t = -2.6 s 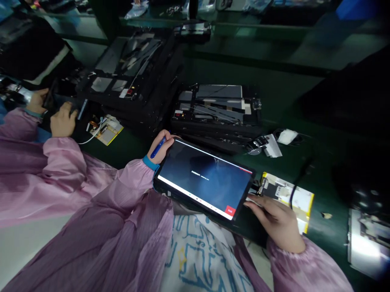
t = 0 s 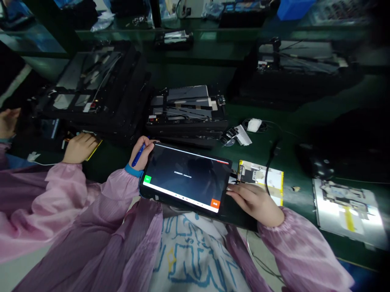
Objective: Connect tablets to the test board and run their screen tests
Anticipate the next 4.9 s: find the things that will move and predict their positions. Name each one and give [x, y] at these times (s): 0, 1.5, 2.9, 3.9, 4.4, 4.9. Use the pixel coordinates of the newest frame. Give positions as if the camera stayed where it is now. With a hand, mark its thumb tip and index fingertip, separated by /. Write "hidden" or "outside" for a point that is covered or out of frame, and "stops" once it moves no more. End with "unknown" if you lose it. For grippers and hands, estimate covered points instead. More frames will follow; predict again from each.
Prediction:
gray-white USB cable: [233, 188] [234, 181] [238, 193] [240, 194] [293, 212] [292, 200]
right hand: [230, 193]/[225, 191] [234, 179]/[233, 182] [228, 192]/[229, 187] [230, 192]/[231, 190] [282, 170]/[285, 175] unknown

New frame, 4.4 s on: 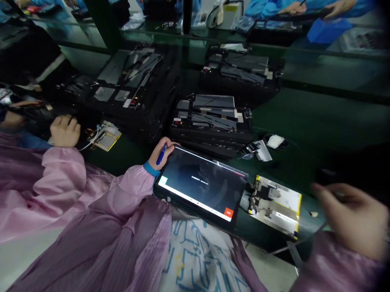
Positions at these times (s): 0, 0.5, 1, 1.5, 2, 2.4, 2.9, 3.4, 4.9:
gray-white USB cable: [311, 235] [311, 224] stops

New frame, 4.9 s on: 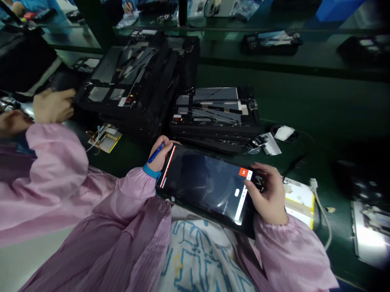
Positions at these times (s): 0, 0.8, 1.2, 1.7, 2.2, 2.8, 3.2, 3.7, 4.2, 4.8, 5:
black tablet screen assembly: [206, 187] [206, 187] [205, 183] [205, 183] [204, 184] [197, 184] [200, 186] [199, 186] [198, 187] [200, 183] [201, 183]
right hand: [244, 180]/[253, 167] [243, 180]/[252, 166] [237, 207]/[265, 174] [234, 210]/[253, 177] [181, 203]/[176, 174] [191, 198]/[198, 181] [172, 200]/[173, 187] [166, 194]/[165, 175] [177, 188]/[183, 169] [187, 209]/[185, 184] [237, 189]/[246, 173]

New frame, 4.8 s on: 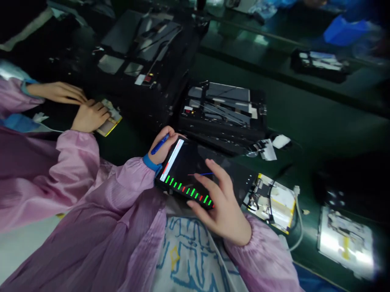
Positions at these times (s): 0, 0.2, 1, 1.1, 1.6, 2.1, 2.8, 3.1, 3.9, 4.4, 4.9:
black tablet screen assembly: [204, 178] [205, 178] [207, 176] [207, 176] [207, 177] [206, 176] [206, 176] [207, 176] [206, 176] [205, 174] [233, 190]
blue pen: [160, 144] [161, 143] [163, 137] [163, 137] [164, 137] [163, 136] [164, 136] [164, 136] [163, 137] [161, 140] [145, 181]
right hand: [193, 203]/[195, 178] [241, 187]/[253, 173] [271, 191]/[278, 182] [272, 192]/[270, 184] [262, 192]/[258, 189] [264, 197]/[260, 192] [269, 199]/[264, 198] [269, 198]/[262, 196] [268, 199]/[262, 197] [271, 199]/[266, 196] [276, 210]/[272, 203]

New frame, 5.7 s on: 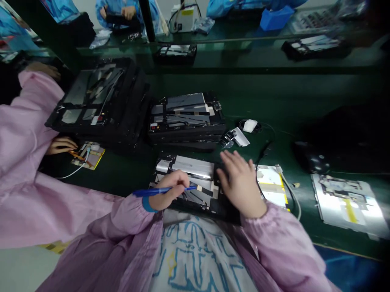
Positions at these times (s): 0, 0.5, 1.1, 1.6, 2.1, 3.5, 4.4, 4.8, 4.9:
black tablet screen assembly: [190, 185] [190, 185] [195, 181] [194, 178] [194, 178] [249, 75] [207, 84] stops
black tablet screen assembly: [185, 112] [185, 112] [185, 112] [185, 112] [185, 112] [185, 112] [188, 124] [189, 182] [187, 182]
blue pen: [163, 191] [193, 178] [198, 191] [194, 184] [185, 185] [168, 173] [154, 172] [144, 167] [147, 166]
left hand: [183, 185]/[187, 188] [215, 181]/[206, 180] [215, 202]/[209, 201] [216, 190]/[206, 188] [215, 199]/[202, 195] [183, 169]/[180, 173] [169, 169]/[164, 183] [150, 168]/[151, 170] [151, 168]/[153, 168]
right hand: [220, 168]/[219, 152] [228, 147]/[230, 133] [230, 181]/[230, 191] [220, 193]/[217, 192] [210, 195]/[213, 210] [276, 66]/[273, 65] [227, 109]/[233, 98] [222, 171]/[223, 159] [213, 175]/[224, 156]

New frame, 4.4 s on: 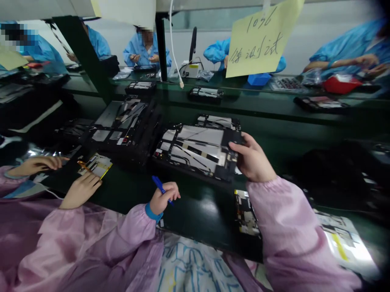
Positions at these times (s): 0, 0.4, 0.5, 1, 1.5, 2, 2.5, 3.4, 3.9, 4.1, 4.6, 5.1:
black tablet screen assembly: [196, 151] [192, 204] [190, 204] [188, 203] [186, 195] [211, 226] [195, 204] [200, 216] stops
blue pen: [162, 190] [152, 184] [154, 183] [156, 181] [142, 178] [153, 276] [198, 238] [244, 200] [260, 196] [253, 187] [254, 200] [255, 201]
left hand: [176, 188]/[170, 201] [157, 185]/[157, 188] [158, 185]/[159, 186] [159, 185]/[158, 190] [157, 181]/[153, 182] [160, 219]/[158, 224] unknown
right hand: [228, 144]/[232, 136] [223, 196]/[224, 184] [215, 199]/[225, 182] [209, 204]/[206, 201] [230, 218]/[215, 222] [264, 200]/[237, 198] [223, 209]/[218, 203] [246, 207]/[241, 208] [256, 208]/[257, 207] [256, 204]/[255, 210] [255, 218]/[255, 222] [253, 217]/[254, 220]

